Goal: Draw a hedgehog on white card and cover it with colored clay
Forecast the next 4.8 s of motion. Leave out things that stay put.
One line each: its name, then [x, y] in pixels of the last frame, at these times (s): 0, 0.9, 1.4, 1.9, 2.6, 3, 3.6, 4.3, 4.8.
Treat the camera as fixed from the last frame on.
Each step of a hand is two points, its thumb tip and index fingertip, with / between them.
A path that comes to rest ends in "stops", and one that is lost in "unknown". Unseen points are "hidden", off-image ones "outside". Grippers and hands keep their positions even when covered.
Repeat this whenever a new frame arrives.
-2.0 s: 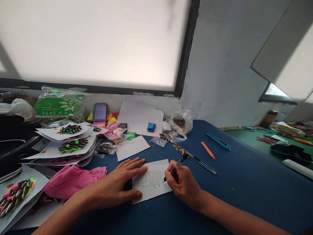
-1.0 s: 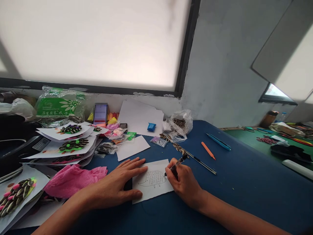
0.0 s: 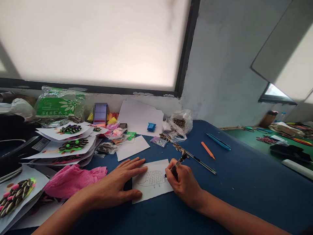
black pen: [176, 166] [176, 166] [178, 163] [180, 156] [180, 154] [181, 155] [181, 152] hidden hidden
left hand: [141, 194]/[148, 167] [141, 193]/[148, 167] [142, 193]/[148, 167] [143, 193]/[149, 166] [146, 195]/[150, 166] [146, 194]/[154, 168] [149, 187]/[152, 166] [129, 156]/[127, 148] [128, 137]/[126, 136]
right hand: [167, 167]/[169, 176] [167, 168]/[169, 175] [169, 164]/[173, 174] [173, 155]/[178, 166] [180, 158]/[186, 166] [184, 158]/[185, 159] [184, 155]/[183, 155] [179, 156]/[179, 162] [179, 158]/[179, 163]

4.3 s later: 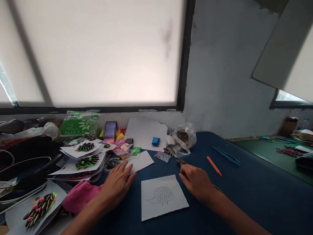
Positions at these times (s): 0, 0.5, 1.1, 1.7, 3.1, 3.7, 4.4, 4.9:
small clear bag of peach clay: [125, 148] [126, 146] [149, 164] [158, 177] [157, 177] [159, 176] [158, 177] [157, 171]
left hand: [133, 172]/[132, 164] [133, 152]/[131, 151] [148, 156]/[145, 148] [161, 173]/[156, 173] [158, 172]/[156, 177] [160, 174]/[156, 179] [158, 172]/[156, 175] [152, 167]/[149, 159]
right hand: [182, 173]/[182, 178] [182, 174]/[182, 180] [175, 168]/[178, 178] [157, 166]/[161, 173] [160, 177]/[160, 180] [161, 175]/[163, 181] [159, 180]/[162, 182] [161, 173]/[164, 178]

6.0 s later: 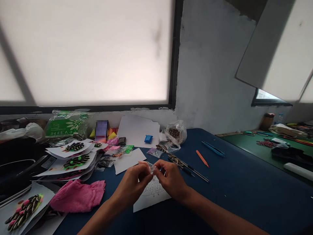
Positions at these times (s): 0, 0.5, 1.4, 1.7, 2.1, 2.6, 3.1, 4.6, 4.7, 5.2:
small clear bag of peach clay: [150, 168] [153, 172] [148, 169] [148, 170] [150, 169] [149, 171] [150, 172] [146, 167] [143, 166] [145, 163]
small piece of peach clay: hidden hidden hidden hidden hidden hidden hidden [157, 162] [157, 163] [154, 173]
left hand: [154, 173]/[147, 182] [157, 176]/[152, 187] [149, 162]/[148, 168] [151, 162]/[150, 170] [151, 164]/[151, 167] [152, 166]/[149, 174] [153, 168]/[151, 175] [147, 163]/[143, 167] [144, 161]/[141, 164] [137, 157]/[132, 166]
right hand: [152, 168]/[151, 173] [154, 167]/[148, 169] [155, 166]/[155, 168] [151, 166]/[154, 171] [152, 166]/[155, 168] [150, 169]/[153, 171] [150, 173]/[152, 174] [156, 159]/[157, 164] [155, 159]/[158, 166] [151, 168]/[153, 170]

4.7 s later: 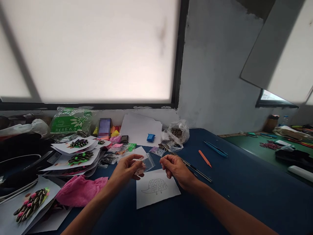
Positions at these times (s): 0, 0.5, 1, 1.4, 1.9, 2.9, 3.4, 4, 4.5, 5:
small piece of peach clay: [161, 162] [157, 171] [158, 167] [153, 169] hidden hidden hidden [150, 187] stops
left hand: [148, 159]/[144, 162] [140, 155]/[135, 164] [145, 166]/[147, 167] [143, 172]/[152, 169] [143, 177]/[145, 177] [141, 179]/[147, 175] [141, 179]/[149, 175] [142, 179]/[149, 178] stops
right hand: [159, 157]/[161, 164] [154, 166]/[157, 168] [155, 163]/[160, 171] [153, 173]/[150, 175] [155, 179]/[154, 180] [151, 184]/[149, 187] [152, 186]/[149, 193] [156, 190]/[152, 195] [157, 190]/[153, 195] [157, 199]/[153, 202]

